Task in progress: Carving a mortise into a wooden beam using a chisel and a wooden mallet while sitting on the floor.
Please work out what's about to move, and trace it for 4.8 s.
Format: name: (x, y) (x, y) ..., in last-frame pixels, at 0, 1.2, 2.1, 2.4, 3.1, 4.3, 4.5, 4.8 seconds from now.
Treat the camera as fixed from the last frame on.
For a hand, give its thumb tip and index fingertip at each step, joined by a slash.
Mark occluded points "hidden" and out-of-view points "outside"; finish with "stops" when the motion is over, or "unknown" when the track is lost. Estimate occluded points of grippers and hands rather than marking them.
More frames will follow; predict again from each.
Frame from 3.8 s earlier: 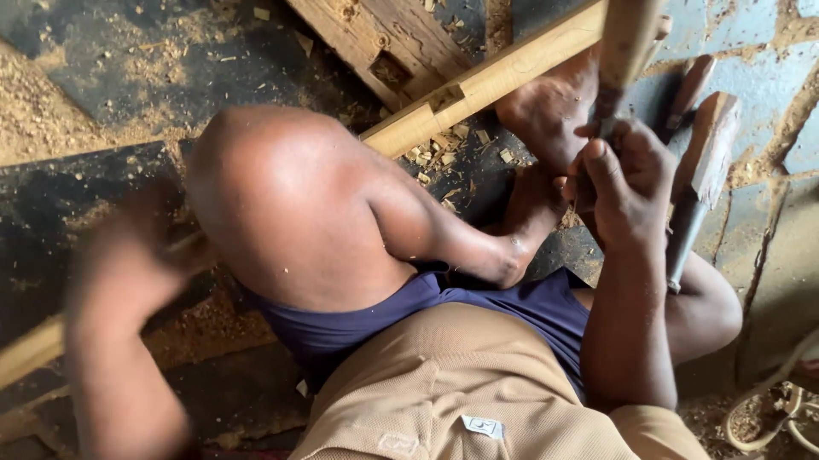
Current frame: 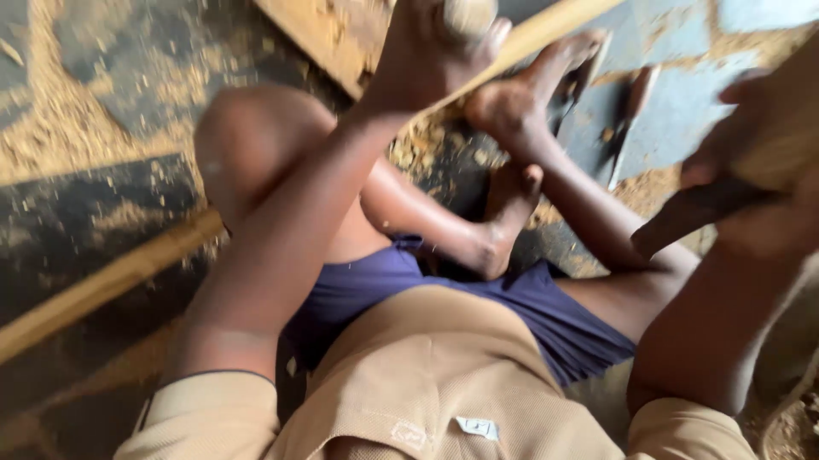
wide chisel with pale wooden handle: (468, 20) (422, 30) (433, 40) (430, 39) (424, 38) (442, 37) (442, 48) (433, 38)
flat wooden mallet with dark handle: (761, 160) (688, 58) (648, 62) (654, 62) (642, 30) (666, 38) (667, 50) (692, 47)
left hand: (500, 32)/outside (463, 37)/(434, 18) (470, 35)/(465, 44) (461, 37)/(457, 50) (458, 41)/(449, 51) (471, 50)/(452, 32) (473, 63)/(449, 37) (470, 51)/(447, 44)
right hand: (750, 208)/(728, 140) (658, 127)/(660, 44) (640, 106)/(627, 32) (650, 95)/(638, 57) (612, 71)/(618, 106) (521, 142)/(557, 47) (574, 135)/(598, 77) (668, 119)/(663, 137)

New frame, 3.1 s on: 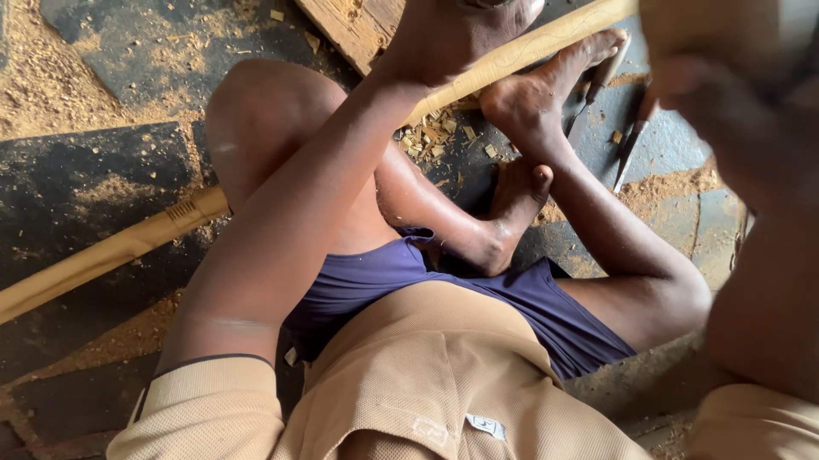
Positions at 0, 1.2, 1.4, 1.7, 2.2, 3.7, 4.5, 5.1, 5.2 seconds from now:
wide chisel with pale wooden handle: (486, 4) (504, 6) (505, 19) (501, 5) hidden outside (482, 12) (484, 20) (485, 21)
flat wooden mallet with dark handle: (723, 32) (791, 47) (802, 60) (780, 59) (569, 51) (798, 90) (753, 83) (556, 56) (578, 54)
left hand: (524, 13)/(511, 24) (532, 27)/(518, 2) (536, 41)/(517, 7) (539, 28)/(516, 15) (526, 42)/(523, 12) (528, 20)/(504, 9) (519, 35)/(500, 24) (521, 40)/(510, 14) (518, 42)/(511, 11)
right hand: (697, 73)/(684, 112) (602, 141)/(661, 38) (696, 145)/(706, 79) (753, 135)/(725, 152) (560, 120)/outside (730, 160)/(799, 57) (690, 140)/(756, 50) (582, 120)/outside (571, 118)/outside

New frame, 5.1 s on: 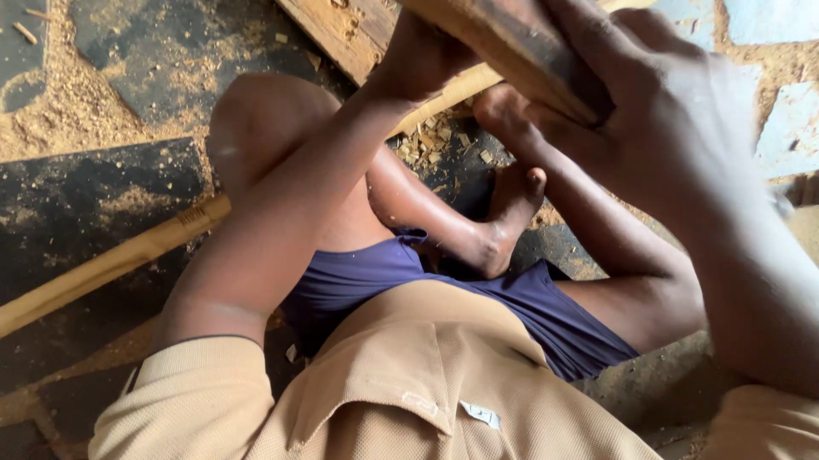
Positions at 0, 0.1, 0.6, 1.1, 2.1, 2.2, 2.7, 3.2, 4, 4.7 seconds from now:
wide chisel with pale wooden handle: (457, 25) (457, 26) (461, 31) (459, 35) (450, 37) (449, 38) outside outside (634, 53) (681, 129)
flat wooden mallet with dark handle: (518, 49) (533, 44) (570, 43) (707, 50) (484, 50) (525, 50) (602, 135) (601, 140) (606, 145) (606, 145)
long pale wooden beam with mortises: (448, 97) (448, 97) (448, 97) (448, 97) (448, 97) (448, 97) (448, 97) (448, 97) (448, 97) (405, 80)
left hand: (496, 41)/(483, 18) (493, 42)/(483, 15) (493, 55)/(475, 17) (488, 57)/(470, 34) (484, 66)/(471, 9) (470, 63)/(446, 15) outside outside (346, 47)/outside (223, 185)/(200, 189)
right hand: (551, 107)/outside (537, 105)/outside (565, 127)/(598, 9) (523, 126)/(559, 11) (506, 136)/(544, 36) (524, 148)/(565, 51) (593, 163)/(616, 138) (587, 168)/(605, 160) (612, 85)/(603, 84) (636, 34)/(653, 28)

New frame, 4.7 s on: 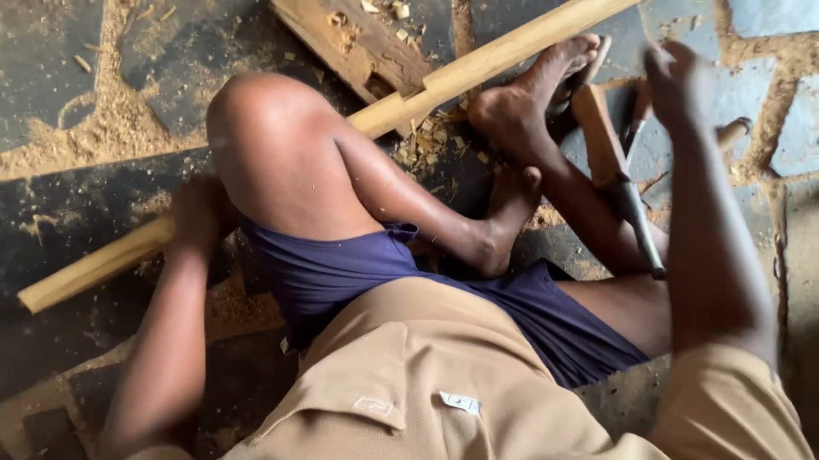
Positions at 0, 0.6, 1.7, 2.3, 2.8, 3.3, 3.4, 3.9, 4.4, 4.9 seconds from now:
wide chisel with pale wooden handle: (727, 135) (727, 135) (727, 135) (727, 135) (727, 135) (727, 135) (707, 168) (740, 163) (752, 112) (402, 32)
long pale wooden beam with mortises: (416, 102) (403, 98) (413, 68) (400, 77) (433, 57) stops
left hand: (247, 202)/(227, 205) (237, 197)/(230, 180) (248, 183)/(243, 167) (241, 182)/(234, 168) (409, 70)/(410, 57) (404, 67)/(397, 66) (407, 73)/(408, 77) (424, 61)/(413, 57) (418, 78)/(413, 79) outside/(400, 1)
right hand: (645, 50)/(665, 44) (556, 11)/(564, 14) (531, 30)/(539, 13) (425, 106)/(421, 99) (533, 117)/(538, 95) (706, 155)/(712, 164) (683, 158)/(694, 168) (731, 159)/(734, 158) (721, 134)/(724, 140) (508, 81)/(518, 41)

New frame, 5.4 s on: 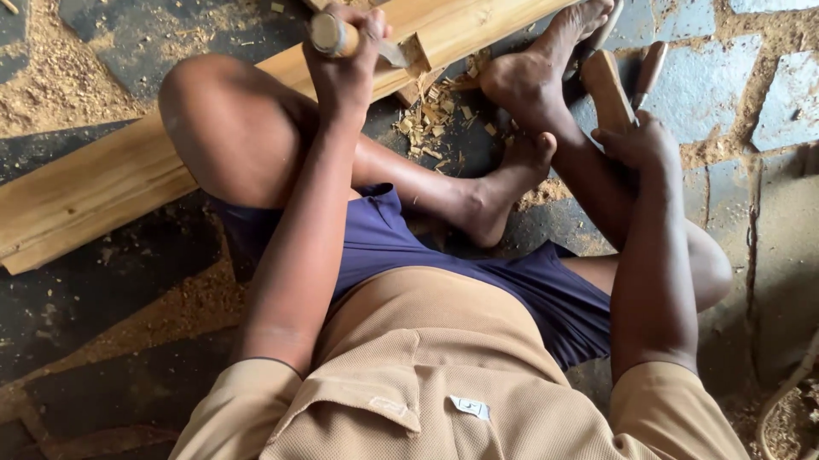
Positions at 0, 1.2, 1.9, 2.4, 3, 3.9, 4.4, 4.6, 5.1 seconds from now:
wide chisel with pale wooden handle: (358, 42) (377, 61) (367, 58) (362, 59) (386, 39) outside outside outside outside
flat wooden mallet with dark handle: (614, 109) (324, 7) (320, 0) (368, 32) (399, 53) (614, 126) (629, 110) (653, 92) hidden
left hand: (374, 13)/(366, 25) (413, 28)/(404, 37) (399, 33)/(396, 39) (394, 42)/(390, 43) (412, 35)/(389, 8) outside outside outside outside
right hand: (597, 139)/(632, 128) (426, 58)/outside (359, 53)/outside unknown

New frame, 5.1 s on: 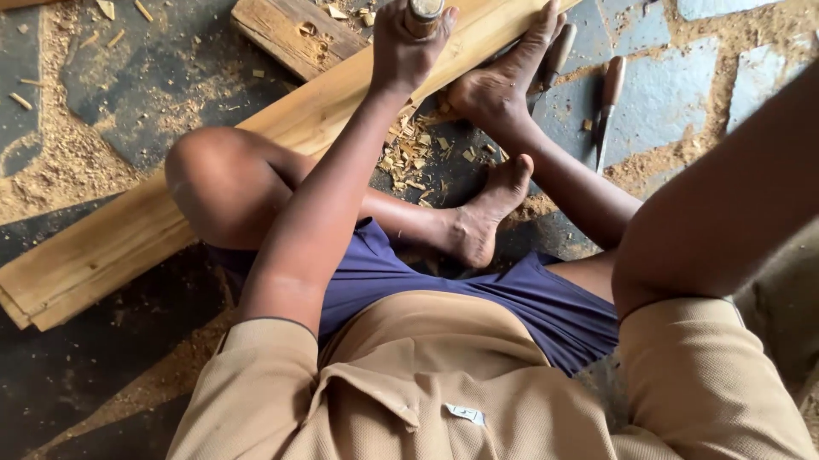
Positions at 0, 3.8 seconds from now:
wide chisel with pale wooden handle: (424, 15) (392, 48)
left hand: (454, 14)/(445, 10) (420, 49)/(408, 32)
right hand: (543, 13)/outside (486, 111)/(513, 54)

